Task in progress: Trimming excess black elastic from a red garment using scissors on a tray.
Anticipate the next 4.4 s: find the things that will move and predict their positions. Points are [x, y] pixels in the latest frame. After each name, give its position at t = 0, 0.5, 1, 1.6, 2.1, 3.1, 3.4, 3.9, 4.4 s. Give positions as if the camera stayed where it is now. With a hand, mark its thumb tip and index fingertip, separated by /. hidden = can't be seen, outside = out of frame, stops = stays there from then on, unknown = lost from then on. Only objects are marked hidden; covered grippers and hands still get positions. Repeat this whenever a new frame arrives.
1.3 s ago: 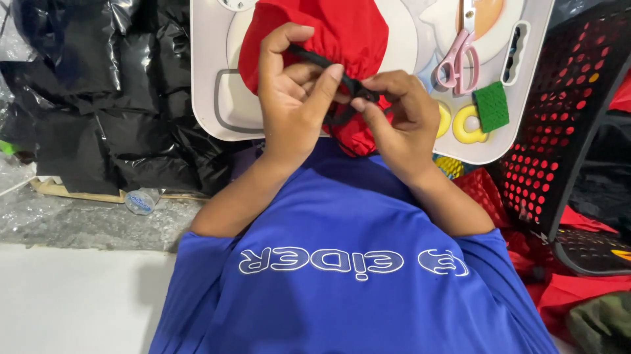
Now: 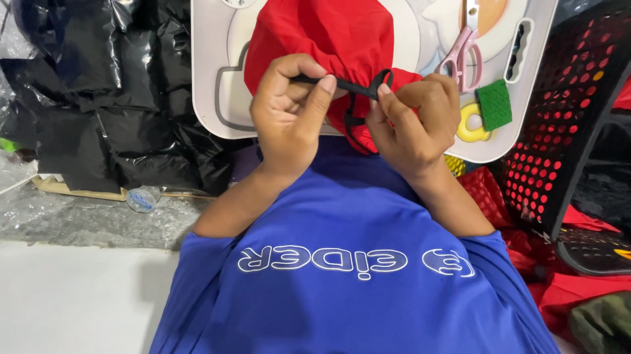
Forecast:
red garment with black elastic: [325, 51] [324, 49] [325, 41] [325, 37] [324, 32] [322, 33] [329, 39] [330, 49] [336, 58]
left hand: [329, 79]/[321, 75] [320, 74]/[309, 72] [345, 77]/[362, 69] [352, 68]/[346, 55] [361, 68]/[357, 48] [357, 63]/[356, 42] [369, 89]/[367, 39] [384, 65]/[378, 62] [382, 61]/[371, 62]
right hand: [382, 90]/[386, 96] [386, 93]/[388, 97] [380, 88]/[393, 100] [390, 79]/[392, 85] [382, 75]/[386, 75] [373, 73]/[391, 57] [405, 53]/[410, 55] [404, 63]/[409, 61] [395, 57]/[395, 59]

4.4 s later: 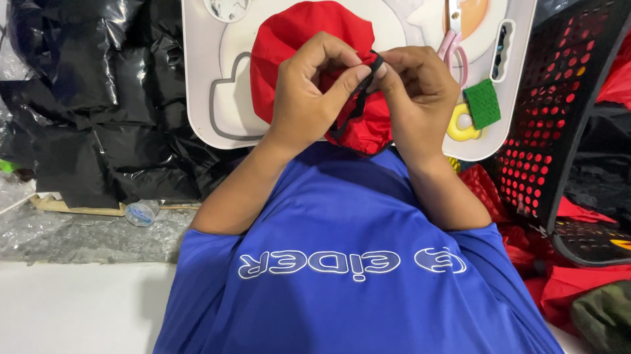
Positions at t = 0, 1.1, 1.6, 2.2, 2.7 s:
left hand: [368, 67]/[357, 69] [361, 67]/[365, 52] [362, 81]/[362, 60] [361, 65]/[361, 59] [367, 76]/[365, 72]
right hand: [380, 63]/[380, 65] [401, 56]/[390, 60] [371, 70]/[380, 73] [392, 66]/[391, 62] [390, 70]/[386, 77]

